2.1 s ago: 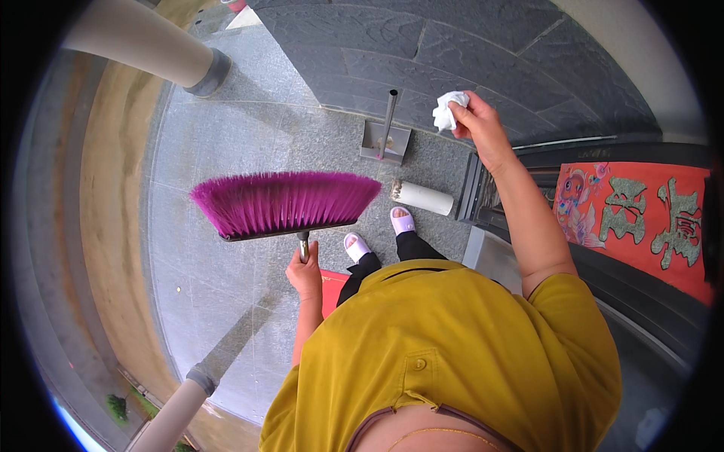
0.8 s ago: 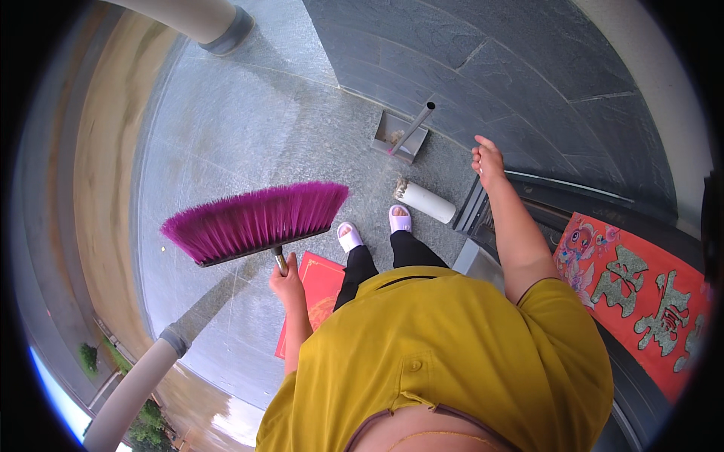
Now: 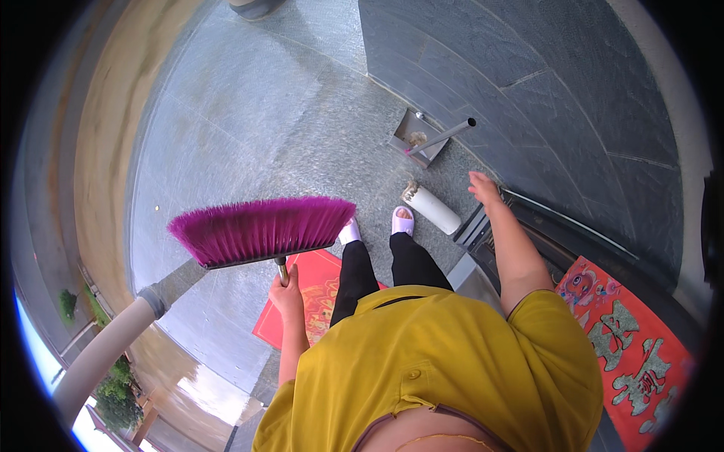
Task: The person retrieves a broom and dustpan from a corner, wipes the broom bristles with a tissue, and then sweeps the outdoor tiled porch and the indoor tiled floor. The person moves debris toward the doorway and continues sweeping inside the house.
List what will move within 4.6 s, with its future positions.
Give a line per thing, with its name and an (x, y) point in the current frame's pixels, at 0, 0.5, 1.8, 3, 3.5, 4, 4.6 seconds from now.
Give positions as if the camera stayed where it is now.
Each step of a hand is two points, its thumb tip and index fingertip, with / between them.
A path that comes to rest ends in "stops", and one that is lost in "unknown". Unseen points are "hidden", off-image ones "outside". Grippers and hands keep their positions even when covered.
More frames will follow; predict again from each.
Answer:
purple-bristled broom with metal handle: (271, 244) (263, 253) (259, 251) (259, 239) (258, 252) (264, 248) (258, 240)
gray long-handled dustpan: (420, 139) (420, 139) (416, 136) (405, 146) (401, 131) (407, 129) (406, 137)
left hand: (294, 265)/(291, 285) (286, 274)/(287, 294) (282, 270)/(284, 289) (277, 262)/(275, 279) (277, 273)/(277, 290) (284, 269)/(281, 285) (278, 263)/(276, 279)
right hand: (471, 175)/(470, 173) (482, 197)/(482, 191) (439, 123)/(438, 130) (413, 170)/(414, 170) (416, 96)/(416, 105) (416, 158)/(415, 157) (408, 222)/(411, 221)

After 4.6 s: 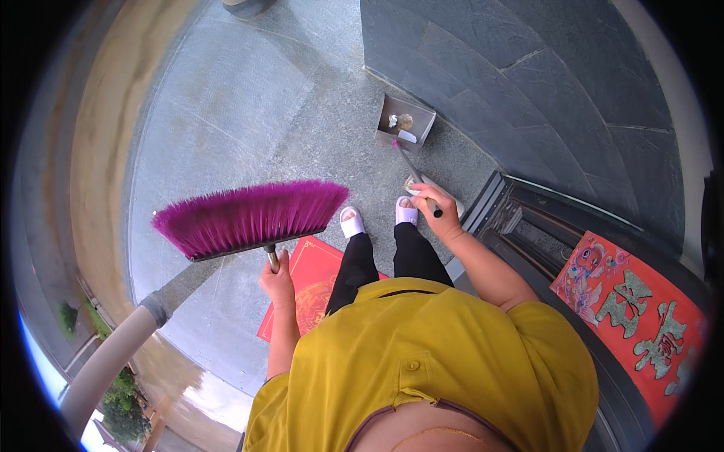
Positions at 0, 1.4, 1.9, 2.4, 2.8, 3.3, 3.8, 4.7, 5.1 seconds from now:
purple-bristled broom with metal handle: (261, 231) (263, 231) (272, 220) (283, 197) (291, 159) (352, 130) (442, 197) (489, 360) (463, 346)
gray long-handled dustpan: (405, 124) (423, 132) (407, 124) (407, 124) (407, 124) (407, 124) (407, 124) (407, 124) hidden
left hand: (283, 253)/(282, 271) (287, 252)/(286, 271) (295, 241)/(294, 262) (305, 224)/(300, 246) (309, 194)/(303, 214) (349, 171)/(332, 185) (441, 226)/(410, 227) (474, 356)/(444, 349) (427, 371)/(409, 367)
right hand: (416, 202)/(420, 201) (453, 121)/(452, 125) (456, 117)/(460, 105) (544, 223)/(547, 219) (582, 277)/(585, 274) (443, 335)/(443, 334) (370, 336)/(370, 333) (347, 316)/(362, 328) (288, 320)/(289, 323)

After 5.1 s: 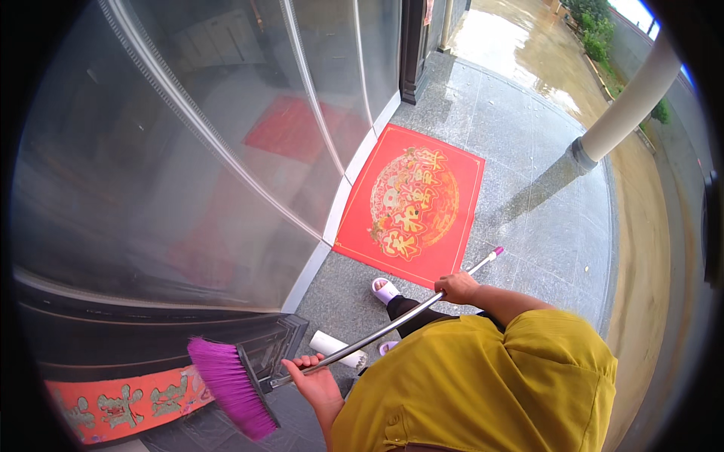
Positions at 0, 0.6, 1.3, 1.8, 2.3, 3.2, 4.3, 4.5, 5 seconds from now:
purple-bristled broom with metal handle: (266, 385) (391, 188) (478, 115) (490, 101) (449, 85) (451, 85) (416, 78) (418, 76) (445, 73)
left hand: (283, 364)/(299, 363) (341, 226)/(343, 228) (357, 132)/(358, 136) (408, 119)/(408, 123) (477, 100)/(475, 103) (473, 104)/(471, 105) (422, 97)/(421, 100) (423, 98)/(422, 98) (455, 96)/(453, 96)
right hand: (440, 297)/(439, 292) (482, 247)/(489, 249) (477, 213)/(481, 223) (486, 204)/(490, 215) (485, 206)/(490, 209) (482, 205)/(488, 202) (471, 245)/(476, 252) (474, 240)/(478, 246) (486, 245)/(489, 252)

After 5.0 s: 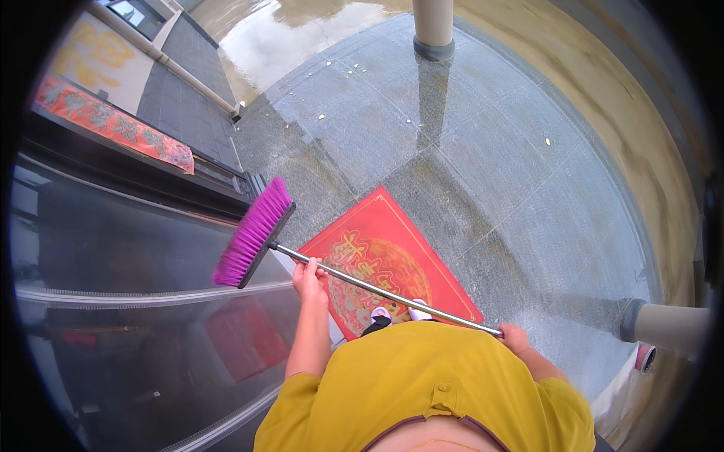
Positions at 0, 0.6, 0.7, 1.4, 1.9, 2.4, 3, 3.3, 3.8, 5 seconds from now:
purple-bristled broom with metal handle: (273, 245) (384, 181) (415, 155) (569, 178) (578, 137) (564, 129) (595, 79) (562, 80) (495, 69) (405, 35)
left hand: (313, 260)/(310, 258) (327, 323)/(325, 318) (323, 315)/(321, 311) (377, 213)/(374, 214) (393, 172)/(390, 175) (430, 147)/(426, 150) (456, 131)/(454, 134) (458, 139)/(455, 141) (468, 164)/(466, 168) (392, 99)/(389, 106)
right hand: (493, 338)/(500, 336) (481, 305)/(488, 305) (487, 290)/(494, 292) (549, 240)/(558, 234) (564, 171)/(570, 172) (565, 185)/(570, 182) (589, 120)/(595, 119) (576, 136)/(579, 131) (555, 122)/(551, 116) (460, 59)/(454, 61)

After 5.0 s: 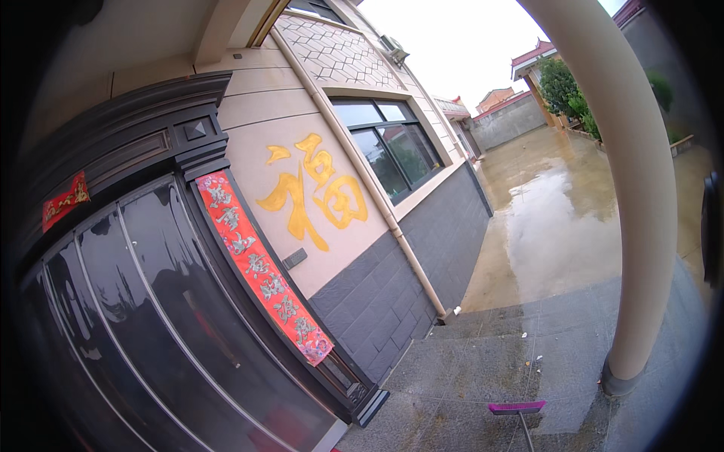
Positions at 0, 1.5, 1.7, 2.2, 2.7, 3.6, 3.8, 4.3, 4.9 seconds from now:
purple-bristled broom with metal handle: (519, 411) (533, 423) (563, 409) hidden (576, 404) (569, 365) (580, 361) (573, 340) (557, 327)

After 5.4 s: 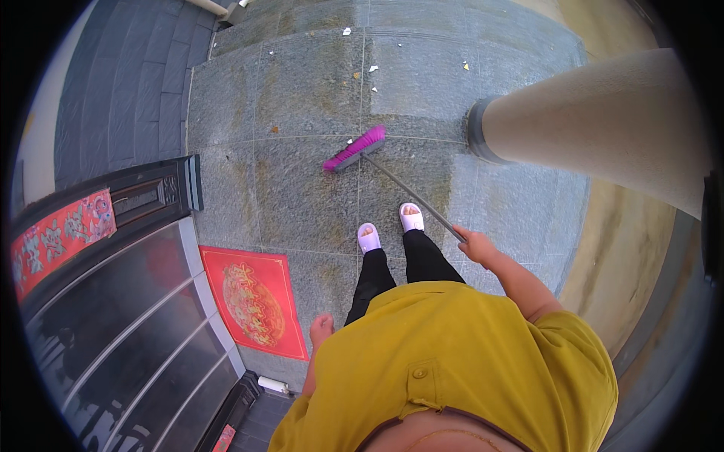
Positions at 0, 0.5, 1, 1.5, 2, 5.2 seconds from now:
purple-bristled broom with metal handle: (361, 154) (407, 59) (267, 139) (281, 96) (193, 150) (164, 120)
left hand: (329, 317)/(330, 318) (333, 322)/(333, 322) (322, 313)/(321, 310) (282, 285)/(283, 286) (309, 280)/(314, 283) unknown
right hand: (461, 246)/(455, 226) (447, 149)/(448, 128) (386, 194)/(377, 178) (371, 141)/(374, 129) (288, 132)/(280, 127) (215, 96)/(212, 96)

